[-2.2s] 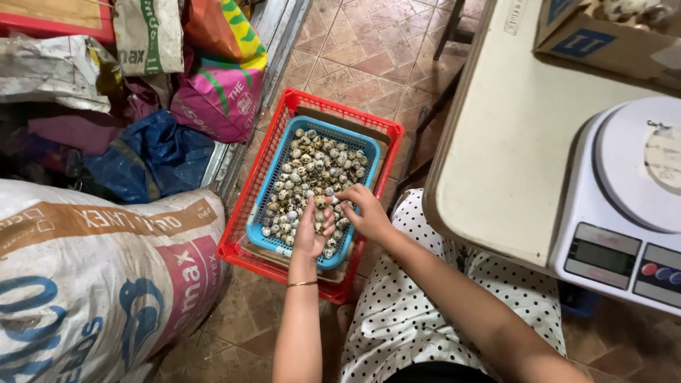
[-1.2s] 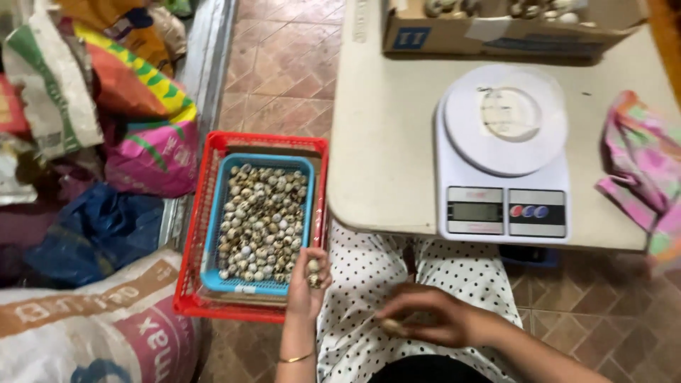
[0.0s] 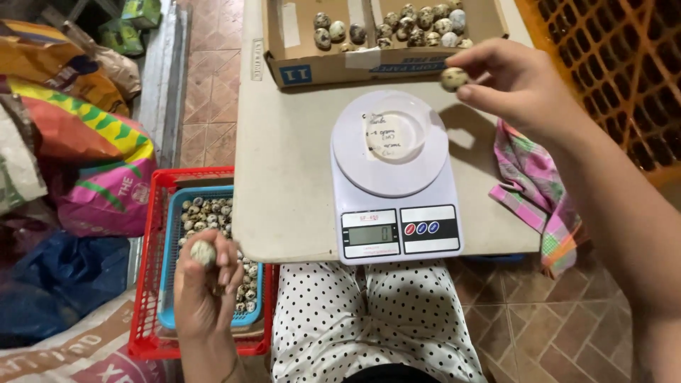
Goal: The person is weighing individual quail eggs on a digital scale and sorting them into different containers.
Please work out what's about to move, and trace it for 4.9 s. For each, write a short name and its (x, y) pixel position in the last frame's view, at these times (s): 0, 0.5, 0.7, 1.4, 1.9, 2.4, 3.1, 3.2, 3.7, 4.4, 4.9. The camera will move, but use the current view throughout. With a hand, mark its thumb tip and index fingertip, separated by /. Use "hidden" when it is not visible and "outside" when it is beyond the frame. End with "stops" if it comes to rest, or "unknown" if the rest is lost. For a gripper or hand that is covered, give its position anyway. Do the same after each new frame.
cream quail egg with black blotches: (454, 79) (416, 91) (408, 99) (389, 131) (390, 117) stops
pale greenish speckled quail egg: (202, 253) (223, 188) (224, 185) (224, 187) (220, 188) (219, 188) (218, 188) (218, 188) (218, 188) stops
heavily brown-mottled quail egg: (216, 285) (233, 222) (234, 219) (233, 220) (229, 221) (228, 220) (228, 220) (228, 220) (228, 221) (227, 224) (224, 224)
left hand: (189, 264)/(216, 236) (214, 192)/(232, 167) (215, 190)/(232, 166) (214, 191)/(232, 168) (210, 193)/(228, 168) (208, 194)/(226, 168) stops
right hand: (459, 97)/(449, 71) (427, 102)/(418, 85) (418, 114)/(408, 97) (400, 138)/(385, 127) (427, 105)/(409, 94) (469, 98)/(455, 87) (462, 106)/(449, 95) (462, 106)/(447, 96) (462, 108)/(448, 97) (439, 110)/(432, 100) (389, 119)/(400, 108)

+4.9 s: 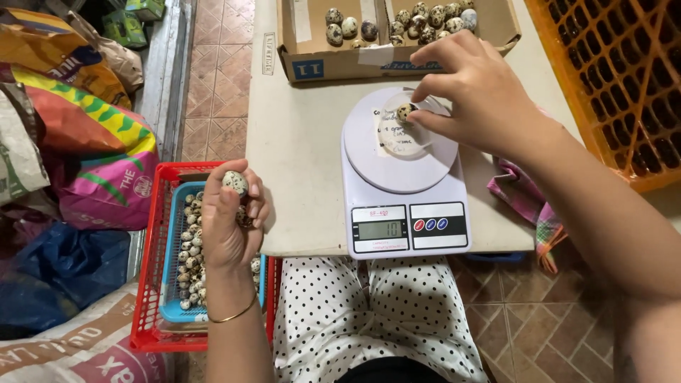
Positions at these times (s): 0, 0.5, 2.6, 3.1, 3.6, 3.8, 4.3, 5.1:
pale greenish speckled quail egg: (235, 184) (234, 185) (224, 181) (221, 179) (224, 182) (228, 186) (252, 203) (472, 145)
left hand: (227, 189)/(242, 162) (226, 190)/(242, 163) (213, 181)/(228, 156) (208, 181)/(223, 155) (212, 184)/(226, 158) (223, 195)/(233, 166) (251, 206)/(251, 192) (375, 288)/(393, 302)
right hand: (413, 115)/(424, 104) (404, 122)/(406, 96) unknown

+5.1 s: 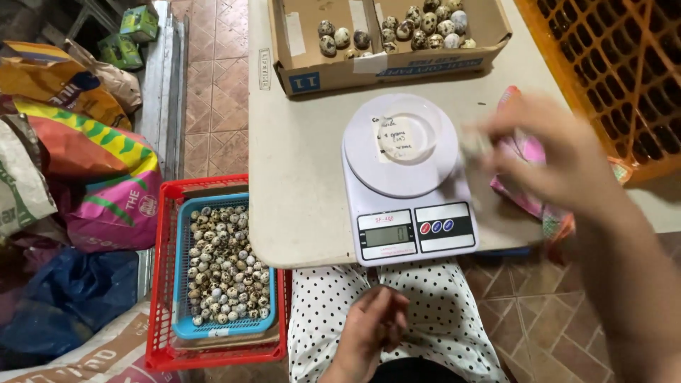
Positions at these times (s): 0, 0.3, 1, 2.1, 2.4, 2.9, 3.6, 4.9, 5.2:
pale greenish speckled quail egg: (475, 144) (432, 94) (407, 132) (399, 120) stops
heavily brown-mottled quail egg: hidden (346, 314) (324, 291) stops
left hand: (387, 291)/(405, 303) (340, 289)/(353, 285) (327, 294)/(333, 278) (321, 284)/(327, 274) (317, 281)/(327, 275) (319, 278)/(330, 272) (322, 279)/(333, 274) (324, 282)/(335, 276) (318, 280)/(330, 274)
right hand: (481, 164)/(475, 138) (435, 106)/(429, 90) (411, 142)/(403, 130) (472, 69)/(463, 62) (466, 75)/(459, 69) (461, 81)/(456, 73) (459, 91)/(453, 79) (453, 87)/(451, 75) (445, 83)/(445, 75)

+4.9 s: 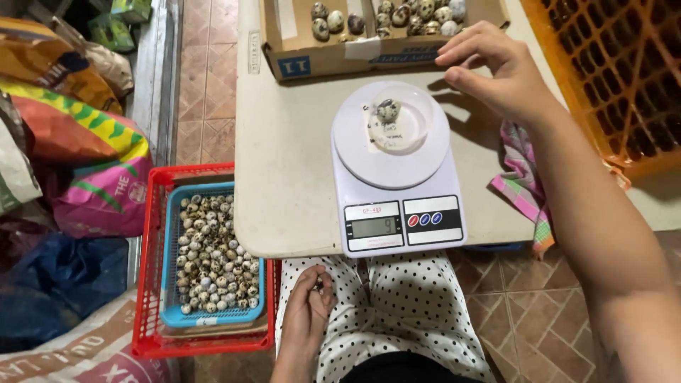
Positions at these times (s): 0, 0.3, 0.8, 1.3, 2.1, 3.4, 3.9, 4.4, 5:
pale greenish speckled quail egg: (387, 110) (387, 110) (386, 108) (391, 110) hidden (331, 25) stops
heavily brown-mottled quail egg: (318, 284) (313, 282) (309, 284) (308, 284) (301, 298) hidden (405, 99) (392, 125) (407, 110)
left hand: (313, 274)/(325, 268) (307, 272)/(319, 266) (306, 275)/(317, 269) (303, 274)/(315, 269) (290, 284)/(305, 290) (377, 348)/(374, 268) (285, 288)/(292, 277) (272, 282)/(278, 270) (235, 272)/(235, 265)
right hand: (445, 78)/(444, 66) (436, 73)/(436, 64) (392, 110)/(406, 95) (389, 123)/(399, 90) (339, 45)/(343, 30) (422, 307)/(378, 278) (416, 119)/(401, 96) (405, 142)/(384, 120) (519, 93)/(509, 68)

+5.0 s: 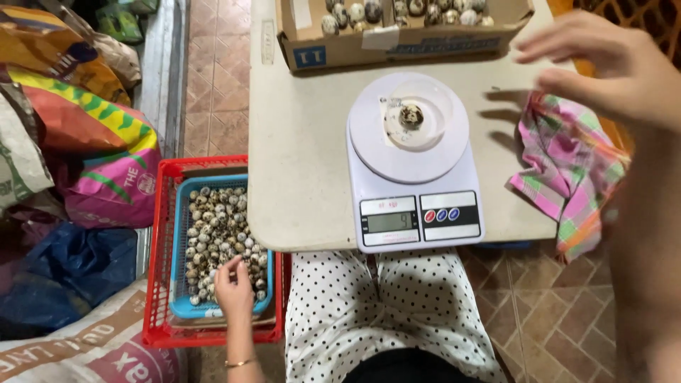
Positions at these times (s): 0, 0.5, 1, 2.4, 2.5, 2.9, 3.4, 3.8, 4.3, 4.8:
heavily brown-mottled quail egg: (411, 116) (411, 116) (411, 116) (411, 116) (411, 116) (411, 116) (411, 116) (411, 116) (427, 105) (420, 108)
whitish quail egg with a large dark patch: hidden hidden hidden hidden hidden (227, 265) (196, 243) (282, 180) (272, 179) (271, 178)
left hand: (242, 266)/(242, 260) (247, 272)/(236, 263) (247, 273)/(241, 269) (244, 272)/(237, 270) (243, 272)/(236, 270) (227, 266)/(223, 263) (193, 256)/(190, 222) (282, 193)/(280, 161) (269, 191)/(269, 162) (266, 189)/(267, 161)
right hand: (539, 87)/(530, 61) (523, 92)/(512, 81) (520, 92)/(509, 85) (515, 92)/(507, 86) (514, 93)/(506, 87) (515, 90)/(506, 86) (515, 91)/(506, 87) (514, 86)/(504, 78) (441, 102)/(427, 104) (431, 118)/(413, 105)

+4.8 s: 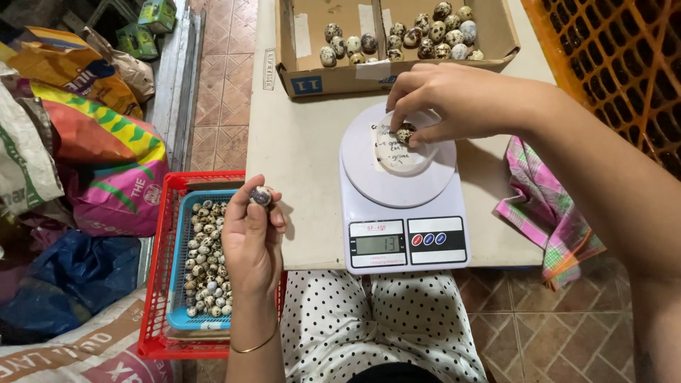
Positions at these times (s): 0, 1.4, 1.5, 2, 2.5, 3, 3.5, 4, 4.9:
heavily brown-mottled quail egg: (405, 133) (362, 50) stops
whitish quail egg with a large dark patch: (261, 197) (261, 196) (262, 197) (374, 255) (480, 159) (428, 112) (398, 135) stops
beige finely speckled quail egg: hidden (249, 209) (251, 208) (345, 257) (300, 233) (258, 203) (263, 199) stops
left hand: (255, 208)/(258, 180) (257, 207)/(259, 179) (261, 207)/(261, 179) (386, 271)/(377, 247) (312, 237)/(316, 211) (270, 207)/(266, 182) (273, 207)/(258, 183) (279, 208)/(264, 184) (277, 211)/(262, 187)
right hand: (415, 144)/(399, 130) (351, 35)/(353, 25) (358, 16)/(370, 17) (403, 281)/(387, 242) (487, 172)/(482, 148) (434, 129)/(426, 110) (404, 147)/(395, 133) (435, 110)/(424, 108) (477, 91)/(468, 81)

